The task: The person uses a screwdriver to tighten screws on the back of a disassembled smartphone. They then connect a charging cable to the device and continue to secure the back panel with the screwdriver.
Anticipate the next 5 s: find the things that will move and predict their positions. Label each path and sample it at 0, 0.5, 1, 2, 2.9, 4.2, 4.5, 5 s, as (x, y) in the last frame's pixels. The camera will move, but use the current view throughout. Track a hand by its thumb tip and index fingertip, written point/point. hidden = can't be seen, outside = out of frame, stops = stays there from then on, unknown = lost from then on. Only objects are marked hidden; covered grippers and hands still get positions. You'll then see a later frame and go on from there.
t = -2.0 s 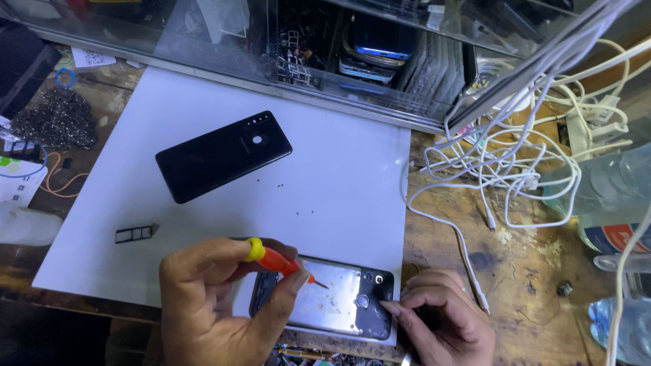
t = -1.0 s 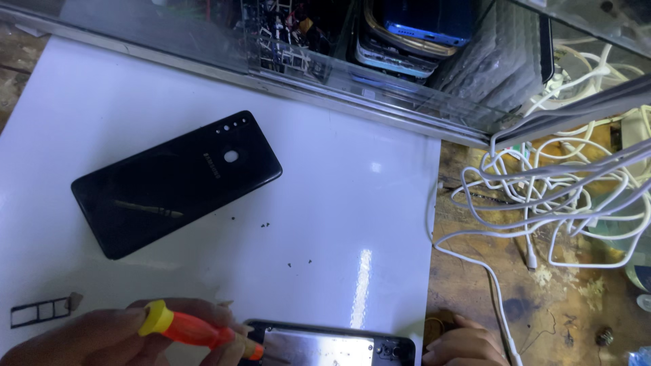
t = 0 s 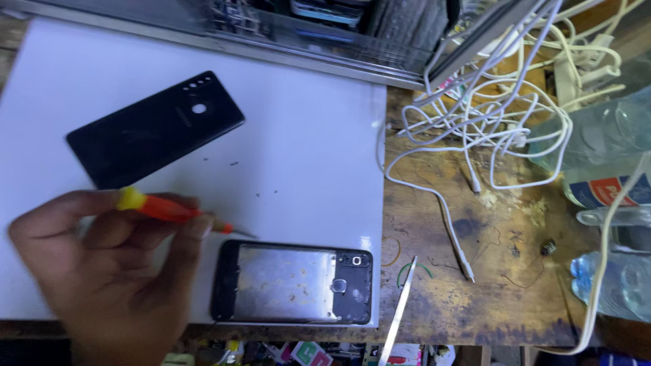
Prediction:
orange screwdriver with yellow cap: (173, 211) (256, 177) (253, 182) (296, 321) (333, 311) (379, 339) (377, 342) (372, 347)
tiny black screw: (276, 191) (276, 191) (291, 204) hidden hidden hidden hidden hidden
left hand: (192, 221)/(107, 192) (274, 191)/(226, 163) (273, 195)/(224, 168) (326, 343)/(236, 311) (352, 327)/(318, 309) (378, 341)/(368, 337) (365, 365)/(373, 363) (383, 351)/(385, 335)
right hand: (432, 342)/(434, 342) (439, 285)/(430, 291) (457, 264)/(442, 279) (387, 293)/(370, 314) (425, 277)/(409, 281) (367, 340)/(376, 329) stops

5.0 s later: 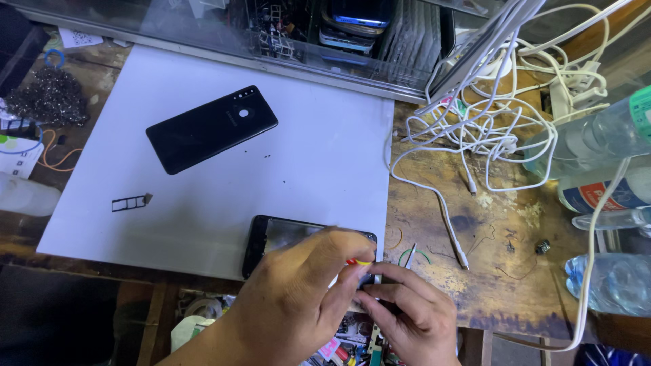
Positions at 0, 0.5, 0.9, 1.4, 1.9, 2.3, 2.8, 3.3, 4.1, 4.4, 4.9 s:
orange screwdriver with yellow cap: (356, 262) (371, 300) (374, 295) (369, 294) (363, 295) (364, 295) (366, 294) (356, 263) (411, 302) (430, 315) (407, 309)
smartphone with exposed back: (303, 244) (308, 251) (309, 250) (310, 250) (309, 251) (309, 251) (309, 251) (312, 247) (306, 255) (355, 272) (317, 253)
left hand: (365, 269)/(364, 250) (384, 315)/(351, 289) (388, 312)/(358, 286) (387, 305)/(353, 284) (384, 305)/(345, 283) (385, 308)/(345, 283) (388, 303)/(349, 284) (369, 276)/(349, 253) (380, 303)/(385, 279) (453, 319)/(447, 307) (395, 315)/(397, 301)
right hand: (362, 297)/(370, 290) (375, 295)/(387, 292) (370, 298)/(387, 292) (369, 294)/(383, 289) (367, 297)/(384, 292) (363, 297)/(382, 292) (364, 296)/(382, 292) (344, 309)/(366, 265) (349, 310)/(364, 272) (351, 295)/(359, 260) (352, 264)/(352, 238)

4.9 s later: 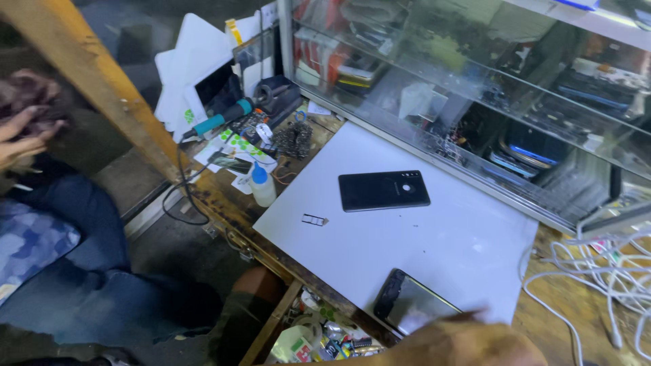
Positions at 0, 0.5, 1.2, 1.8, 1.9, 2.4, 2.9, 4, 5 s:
orange screwdriver with yellow cap: outside (507, 350) (510, 343) (508, 343) (513, 351) (502, 346) (492, 342) (484, 322) hidden
smartphone with exposed back: (421, 307) (412, 297) (414, 298) (408, 296) (408, 296) (406, 295) (413, 300) (410, 294) (413, 294)
left hand: outside (498, 364)/(501, 350) (494, 347)/(498, 335) (498, 354)/(519, 336) (501, 359)/(515, 335) (481, 339)/(500, 315) outside/(520, 365) (481, 335)/(492, 307) (486, 350)/(500, 335)
right hand: (448, 334)/(453, 309) (480, 352)/(477, 328) (495, 357)/(485, 334) (449, 362)/(471, 342) (451, 359)/(475, 337) (445, 362)/(470, 341) (452, 361)/(472, 341) (447, 365)/(470, 338) (449, 364)/(467, 338)

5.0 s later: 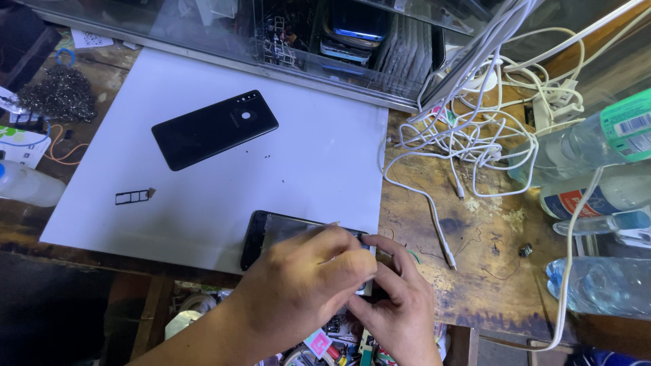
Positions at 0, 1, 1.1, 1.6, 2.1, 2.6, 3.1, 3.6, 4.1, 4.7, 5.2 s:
orange screwdriver with yellow cap: hidden (375, 271) (373, 270) (366, 267) (248, 152) (309, 215) (343, 243) (350, 250) (357, 249) (370, 250) (399, 260)
smartphone with exposed back: (297, 240) (297, 242) (297, 240) (294, 241) (304, 253) (311, 253) (311, 250) (309, 245) (307, 242) stops
tiny black screw: (283, 181) (283, 181) (283, 181) (283, 181) (281, 182) (339, 240) hidden hidden hidden hidden hidden
left hand: (361, 277)/(365, 261) (369, 286)/(377, 264) (373, 283)/(379, 266) (372, 271)/(369, 251) (265, 163)/(224, 134) (325, 232)/(283, 200) (355, 258)/(322, 225) (363, 268)/(331, 236) (370, 267)/(343, 235) (379, 263)/(365, 238) (385, 277)/(388, 257)
right hand: (345, 292)/(355, 261) (348, 289)/(359, 257) (350, 290)/(359, 261) (344, 287)/(360, 262) (338, 291)/(363, 251) (352, 277)/(368, 253) (360, 275)/(367, 262) (367, 276)/(369, 266) (363, 278)/(372, 266) (356, 285)/(372, 261) (365, 287)/(376, 265)

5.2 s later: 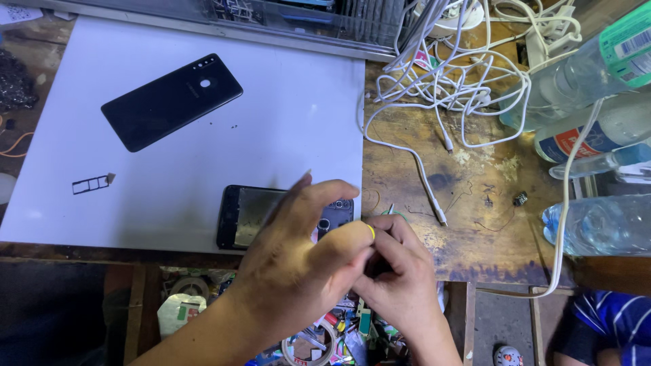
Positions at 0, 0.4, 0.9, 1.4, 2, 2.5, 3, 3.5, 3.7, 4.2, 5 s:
orange screwdriver with yellow cap: (370, 233) (367, 243) (370, 246) (364, 234) (161, 89) (188, 95) (242, 143) (317, 201) (318, 202) (324, 215) (335, 227)
pair of tiny black screws: (234, 126) (234, 126) (234, 126) (234, 126) (234, 126) (232, 128) (289, 177) hidden hidden hidden hidden
left hand: (359, 252)/(354, 231) (374, 255)/(377, 231) (377, 255)/(373, 231) (376, 248)/(372, 220) (185, 99)/(124, 69) (210, 109)/(158, 76) (264, 152)/(209, 122) (335, 220)/(293, 185) (338, 220)/(295, 185) (341, 234)/(302, 197) (346, 243)/(320, 211)

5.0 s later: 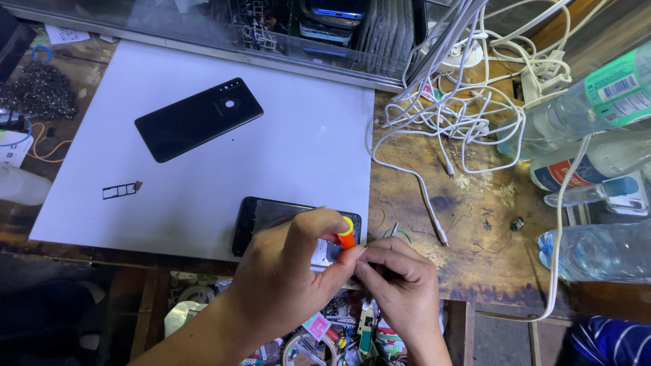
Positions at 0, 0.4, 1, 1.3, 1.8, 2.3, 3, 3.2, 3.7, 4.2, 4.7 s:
orange screwdriver with yellow cap: (347, 235) (340, 240) (327, 243) (349, 256) (337, 257) (329, 233) (353, 249) (355, 250) (354, 253) (354, 249) (351, 246)
left hand: (356, 251)/(335, 220) (347, 254)/(333, 227) (332, 256)/(322, 229) (335, 274)/(325, 259) (343, 269)/(337, 247) (339, 253)/(316, 221) (367, 265)/(339, 242) (367, 268)/(342, 245) (362, 268)/(343, 246) (370, 262)/(338, 243) (367, 262)/(334, 237)
right hand: (357, 265)/(358, 254) (358, 267)/(358, 255) (357, 257)/(357, 248) (357, 258)/(357, 248) (356, 261)/(357, 252) (358, 260)/(357, 250) (362, 265)/(375, 259) stops

